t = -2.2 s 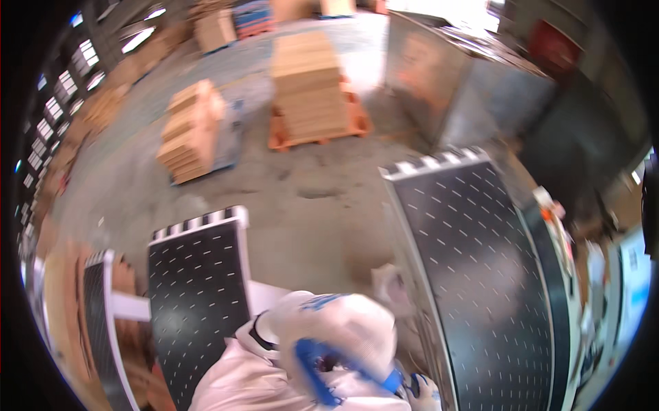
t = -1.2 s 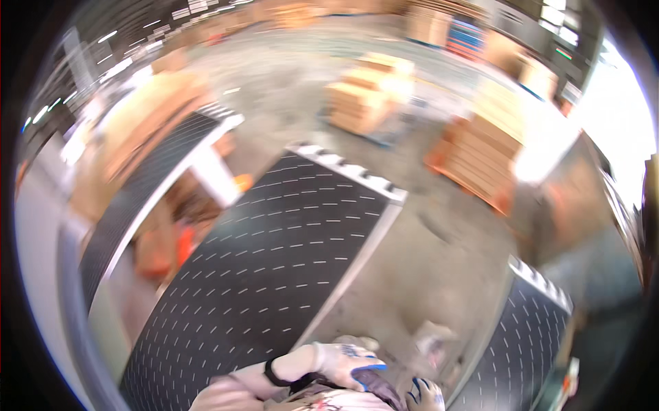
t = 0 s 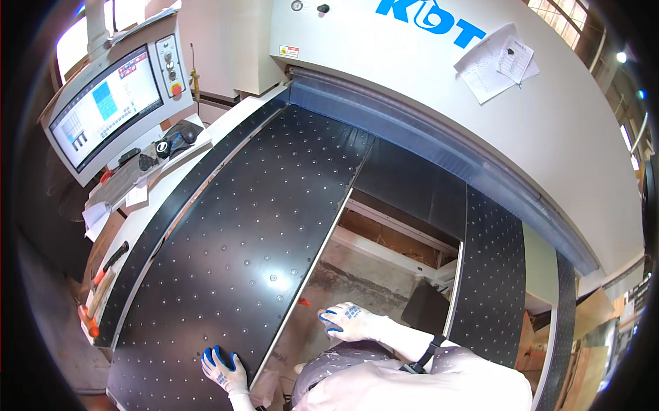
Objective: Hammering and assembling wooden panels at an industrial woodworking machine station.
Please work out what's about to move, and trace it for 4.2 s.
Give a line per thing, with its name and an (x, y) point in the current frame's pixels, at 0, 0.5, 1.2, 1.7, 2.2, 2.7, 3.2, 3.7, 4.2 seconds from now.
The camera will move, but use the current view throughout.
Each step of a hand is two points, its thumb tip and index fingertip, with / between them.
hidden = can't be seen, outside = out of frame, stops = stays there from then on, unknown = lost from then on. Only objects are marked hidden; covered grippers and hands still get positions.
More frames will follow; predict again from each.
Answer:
left hand: (234, 358)/(212, 348) (236, 355)/(215, 346) (236, 357)/(218, 353) (242, 346)/(220, 337) (290, 271)/(273, 255) (290, 280)/(286, 264) (362, 281)/(363, 265) (325, 276)/(323, 259) (277, 273)/(270, 261)
right hand: (331, 333)/(322, 315) (385, 321)/(388, 302) (434, 327)/(457, 315) (438, 328)/(462, 318) (445, 332)/(467, 325) (226, 384)/(199, 344) outside/(394, 364) outside/(351, 342) outside/(192, 337)

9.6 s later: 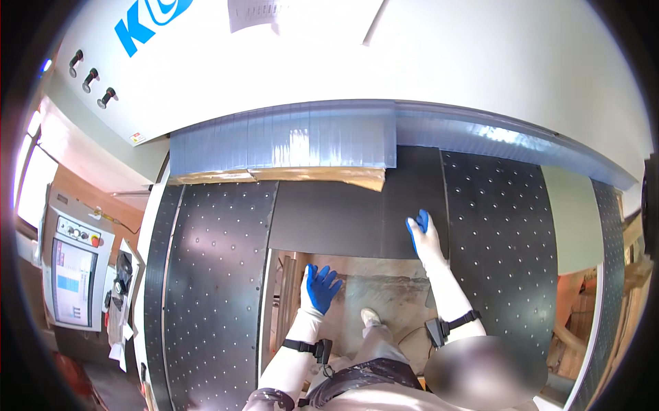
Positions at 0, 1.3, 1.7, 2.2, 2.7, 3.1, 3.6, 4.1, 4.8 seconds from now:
pair of wooden offcut strips: (319, 176) (294, 293) (222, 314) (197, 288) (197, 275) (202, 281) (229, 352) outside hidden
stack of thin wooden trim strips: (211, 178) (211, 178) (211, 178) (209, 197) (215, 226) (213, 240) (223, 330) (226, 410) outside
left hand: (305, 265)/(317, 263) (303, 338)/(308, 329) (246, 346)/(247, 338) (214, 295)/(222, 288) (220, 281)/(225, 278) (227, 291)/(231, 287) (255, 376)/(256, 366) outside unknown
right hand: (408, 220)/(420, 210) (309, 308)/(307, 307) (262, 276)/(265, 272) (239, 186)/(266, 191) (214, 213)/(239, 198) (208, 258)/(228, 227) (234, 356)/(240, 335) outside outside

